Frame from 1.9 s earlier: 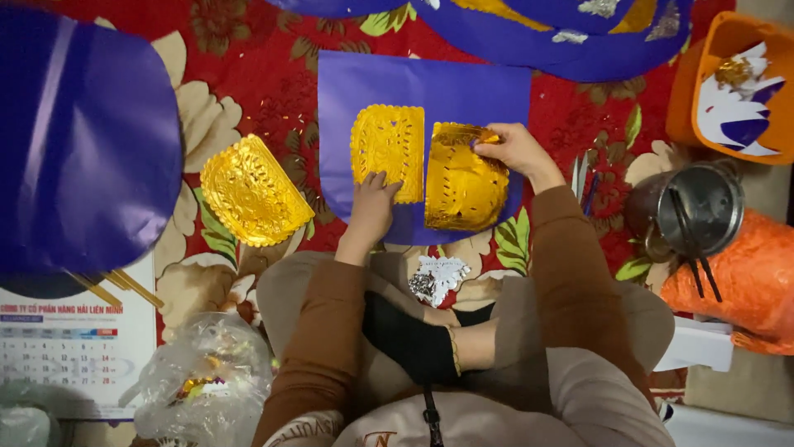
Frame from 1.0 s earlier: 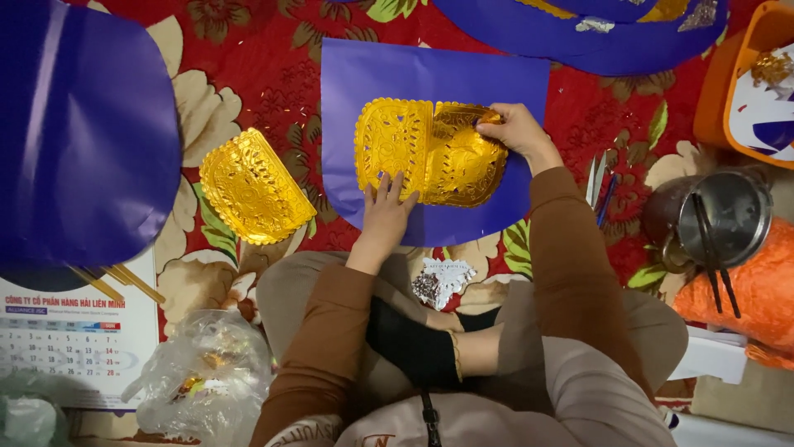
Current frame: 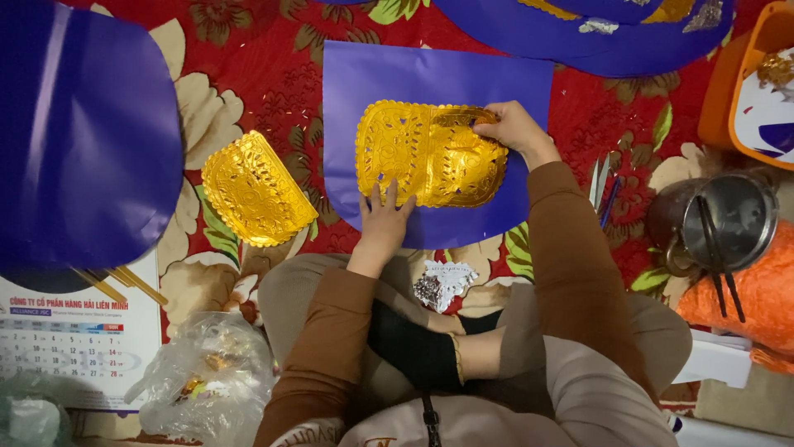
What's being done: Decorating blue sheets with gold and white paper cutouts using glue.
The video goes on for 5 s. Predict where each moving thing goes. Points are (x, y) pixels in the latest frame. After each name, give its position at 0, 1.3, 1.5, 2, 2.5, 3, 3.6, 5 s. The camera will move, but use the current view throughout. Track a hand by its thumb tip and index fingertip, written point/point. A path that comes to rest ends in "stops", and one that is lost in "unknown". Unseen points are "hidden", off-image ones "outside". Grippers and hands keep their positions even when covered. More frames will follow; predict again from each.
gold foil cutout: (466, 156) (467, 158) (466, 157) (469, 159) (463, 157) (490, 157) stops
gold foil cutout: (395, 151) (348, 152) (348, 152) (348, 152) (348, 152) (348, 152) (348, 152) (419, 157)
left hand: (397, 218)/(413, 199) (413, 223)/(430, 201) (414, 224)/(429, 201) (414, 226)/(430, 201) (413, 228)/(428, 201) (416, 239)/(429, 200) (421, 246)/(430, 204) (410, 195)/(417, 183)
right hand: (474, 131)/(475, 125) (476, 126)/(481, 121) (477, 125)/(482, 122) (440, 136)/(442, 107) (462, 135)/(477, 103) (438, 160)/(447, 128) (432, 144)/(446, 110) (493, 233)/(497, 230)

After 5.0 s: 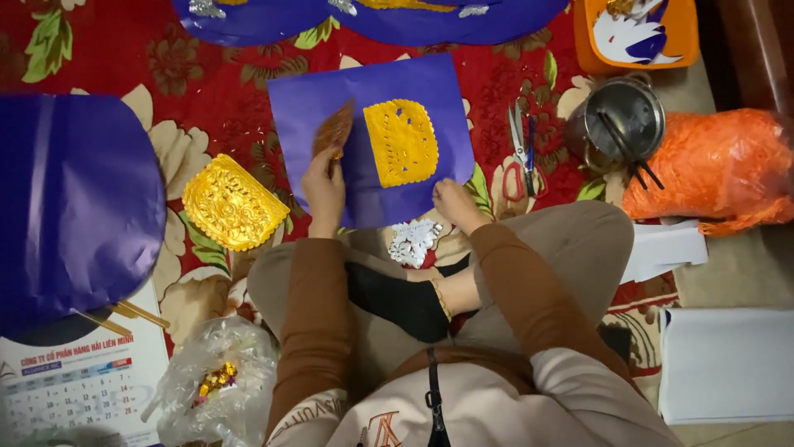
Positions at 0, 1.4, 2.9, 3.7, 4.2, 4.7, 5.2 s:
gold foil cutout: (334, 132) (444, 195) (394, 153) stops
dark glue stick: (623, 151) (623, 151) (623, 151) (455, 167) (418, 141) (381, 157) (377, 183)
left hand: (336, 164)/(337, 151) (407, 184)/(403, 176) (370, 169)/(360, 160) (371, 177)/(360, 156) (372, 178)/(357, 159) (352, 167)/(349, 160) (336, 164)/(355, 162)
right hand: (433, 201)/(436, 198) (469, 185)/(450, 156) (555, 175)/(540, 172) (475, 196)/(468, 181) (438, 178)/(428, 157) (409, 185)/(394, 172) (409, 208)/(393, 197)

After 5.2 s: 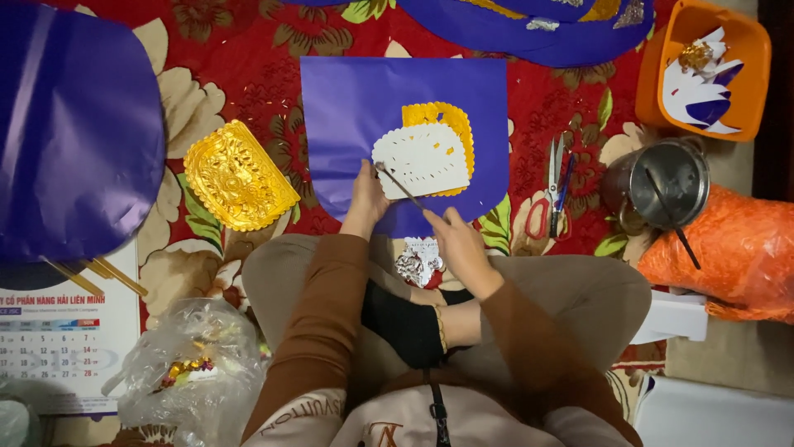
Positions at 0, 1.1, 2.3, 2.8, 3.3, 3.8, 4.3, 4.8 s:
dark glue stick: (402, 189) (444, 188) (454, 166) (473, 210) (459, 188) (464, 161) (667, 195) (652, 213)
left hand: (363, 160)/(382, 160) (386, 176)/(379, 156) (386, 176)/(380, 158) (387, 175)/(380, 155) (387, 176)/(381, 157) (387, 174)/(381, 155) (390, 175)/(389, 155) (393, 157)/(399, 144)
right hand: (438, 229)/(424, 213) (472, 239)/(467, 216) (479, 212)/(475, 198) (503, 254)/(497, 238) (490, 232)/(481, 213) (495, 201)/(486, 186) (672, 232)/(681, 232) (446, 181)/(442, 169)

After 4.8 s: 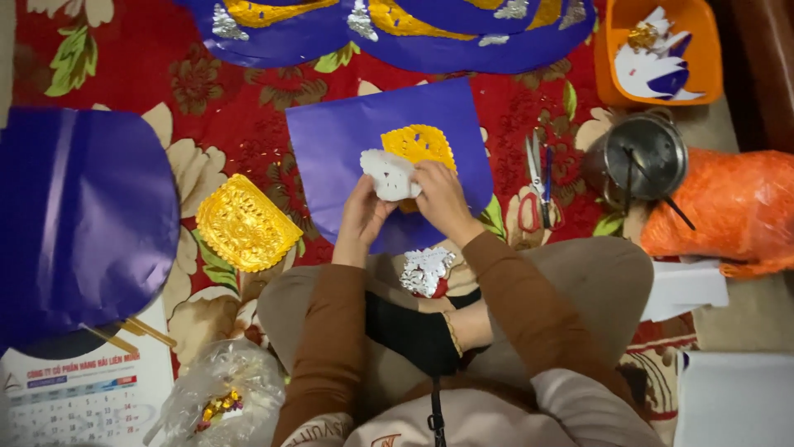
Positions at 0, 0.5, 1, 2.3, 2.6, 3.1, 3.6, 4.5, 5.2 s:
gold foil cutout: (391, 175) (378, 187) (370, 184) (368, 186) (369, 186) (366, 187) (365, 192) (367, 187) (371, 181)
left hand: (369, 178)/(375, 166) (351, 190)/(340, 182) (346, 183)/(332, 174) (347, 188)/(333, 178) (346, 189)/(334, 179) (347, 190)/(332, 177) (346, 193)/(331, 181) (346, 196)/(335, 196) (304, 186)/(295, 182)
right hand: (420, 190)/(413, 180) (398, 175)/(403, 167) (395, 173)/(397, 164) (420, 210)/(406, 209) (423, 212)/(402, 213) (388, 176)/(384, 156) (374, 176)/(380, 149) (342, 183)/(342, 154) (344, 196)/(341, 166)

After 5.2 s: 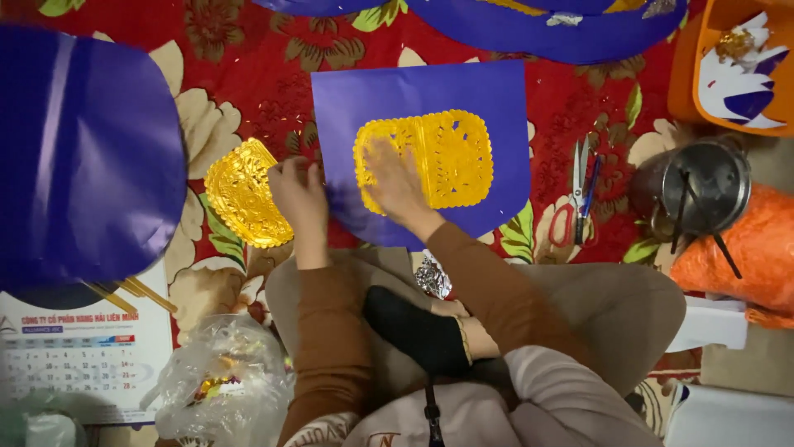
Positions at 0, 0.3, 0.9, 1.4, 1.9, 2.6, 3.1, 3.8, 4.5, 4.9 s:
blue sheet: (423, 151) (423, 151) (412, 161) (415, 166) (432, 163) (430, 160) (442, 151) (441, 153) (430, 150) (430, 150)
left hand: (317, 169)/(308, 164) (331, 175)/(322, 174) (346, 165)/(327, 172) (331, 164)/(321, 165) (325, 206)/(320, 204) (338, 205)/(335, 200) (344, 200)/(338, 190) (412, 232)/(417, 226) (460, 261)/(458, 244) (464, 277)/(462, 253)
right hand: (361, 182)/(362, 148) (401, 166)/(400, 140) (466, 206)/(461, 196) (470, 215)/(464, 204) (536, 193)/(536, 195) (529, 200)/(538, 193) (465, 266)/(460, 264) (447, 289)/(448, 283) (470, 259)/(464, 256) (476, 264)/(475, 255)

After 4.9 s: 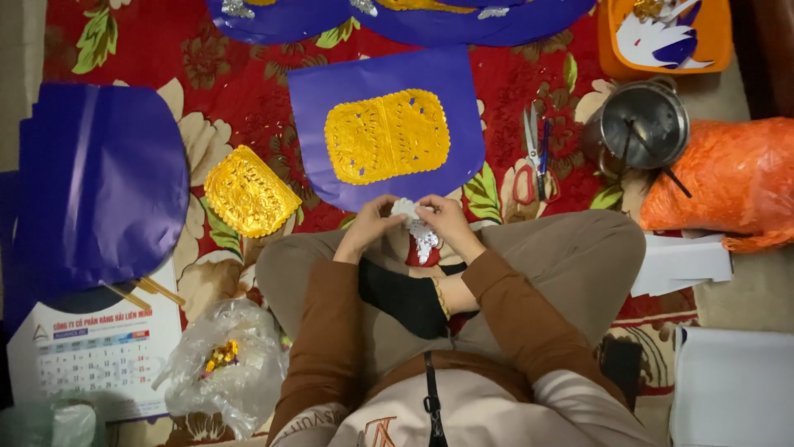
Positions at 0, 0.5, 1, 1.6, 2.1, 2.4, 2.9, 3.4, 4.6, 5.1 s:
dark glue stick: (625, 149) (625, 149) (625, 148) (619, 198) (439, 186) (424, 182) (402, 184) (404, 193) (436, 176) (425, 186)
small silver-white cutout: (407, 211) (427, 222) (407, 216) (398, 195) (395, 185) (393, 181) (376, 170) (376, 168) (366, 167) (394, 180)
left hand: (407, 221)/(404, 203) (427, 230)/(436, 219) (410, 207)/(415, 203) (393, 191)/(393, 178) (385, 188)/(382, 164) (383, 184)/(379, 161) (362, 168)/(364, 148) (361, 169)/(358, 152) (355, 171)/(346, 151) (382, 183)/(377, 164)
right hand: (417, 210)/(417, 204) (455, 213)/(460, 209) (627, 182)/(632, 172) (630, 204)/(620, 201) (485, 215)/(476, 201) (463, 202)/(454, 192) (449, 205)/(441, 196) (451, 213)/(441, 206) (477, 210)/(472, 200) (463, 212)/(457, 200)

